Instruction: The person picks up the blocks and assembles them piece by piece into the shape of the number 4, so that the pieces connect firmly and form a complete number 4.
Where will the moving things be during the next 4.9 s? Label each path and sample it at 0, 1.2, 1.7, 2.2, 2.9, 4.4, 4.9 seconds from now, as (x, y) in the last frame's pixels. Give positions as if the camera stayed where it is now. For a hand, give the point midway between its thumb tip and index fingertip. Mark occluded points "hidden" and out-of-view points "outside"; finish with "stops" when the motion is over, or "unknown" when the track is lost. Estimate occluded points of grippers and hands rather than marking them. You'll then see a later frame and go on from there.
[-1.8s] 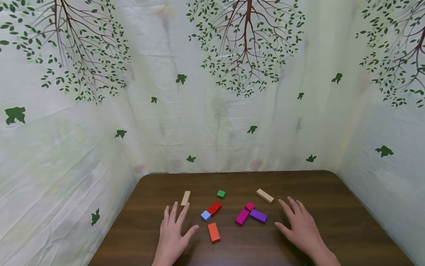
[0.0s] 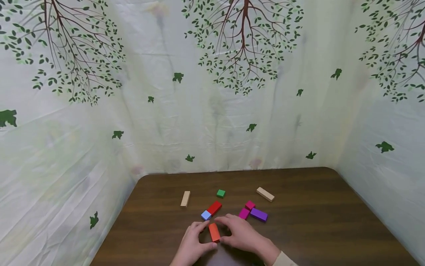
orange rectangular block: (214, 233) (215, 233) (221, 235) (229, 235) stops
left hand: (208, 232) (208, 234) (214, 235) (222, 236) stops
right hand: (210, 230) (210, 234) (215, 236) (224, 236) (227, 236) (232, 218) (236, 212)

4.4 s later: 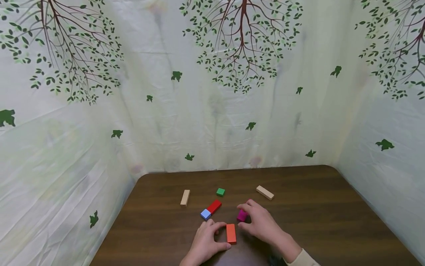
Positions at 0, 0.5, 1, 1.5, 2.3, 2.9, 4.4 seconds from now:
long magenta block: (242, 215) (243, 214) (243, 214) (242, 214) (242, 214) (240, 214) (230, 217)

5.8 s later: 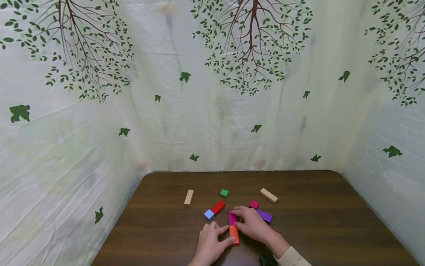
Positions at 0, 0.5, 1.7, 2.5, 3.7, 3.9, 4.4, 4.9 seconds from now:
right hand: (226, 218) (226, 218) (236, 204) (245, 203) (246, 205) (246, 205) (245, 204) (242, 203)

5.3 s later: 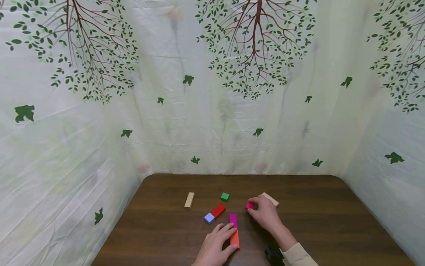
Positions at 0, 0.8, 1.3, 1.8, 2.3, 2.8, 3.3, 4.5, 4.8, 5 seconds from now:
small pink square block: (250, 206) (239, 206) (234, 208) (233, 209) stops
right hand: (241, 205) (230, 205) (227, 207) (225, 209) (224, 210) (224, 210) (224, 210) (225, 208) (226, 208) (229, 208)

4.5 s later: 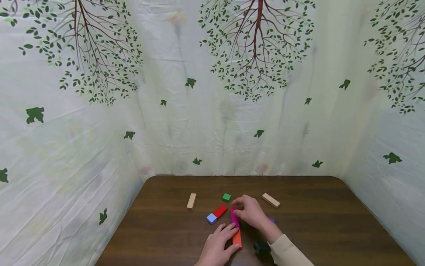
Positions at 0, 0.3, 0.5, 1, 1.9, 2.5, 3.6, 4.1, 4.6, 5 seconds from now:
purple rectangular block: (271, 220) (271, 220) (271, 220) (271, 220) (271, 220) (265, 220) (264, 220) (264, 220) (260, 219) (258, 217)
right hand: (227, 208) (228, 208) (231, 208) (239, 209) (252, 215) (254, 221) (255, 221) (253, 221) (250, 220) (248, 218)

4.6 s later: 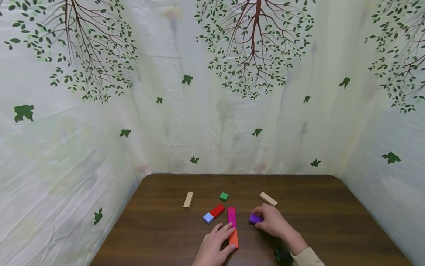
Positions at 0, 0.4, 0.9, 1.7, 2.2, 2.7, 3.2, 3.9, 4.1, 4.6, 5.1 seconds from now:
purple rectangular block: (257, 219) (254, 218) (252, 214) (245, 211) stops
right hand: (247, 220) (245, 218) (243, 214) (235, 210) (233, 210) (233, 211) (233, 211) (242, 202) (248, 199) (258, 196) (263, 198)

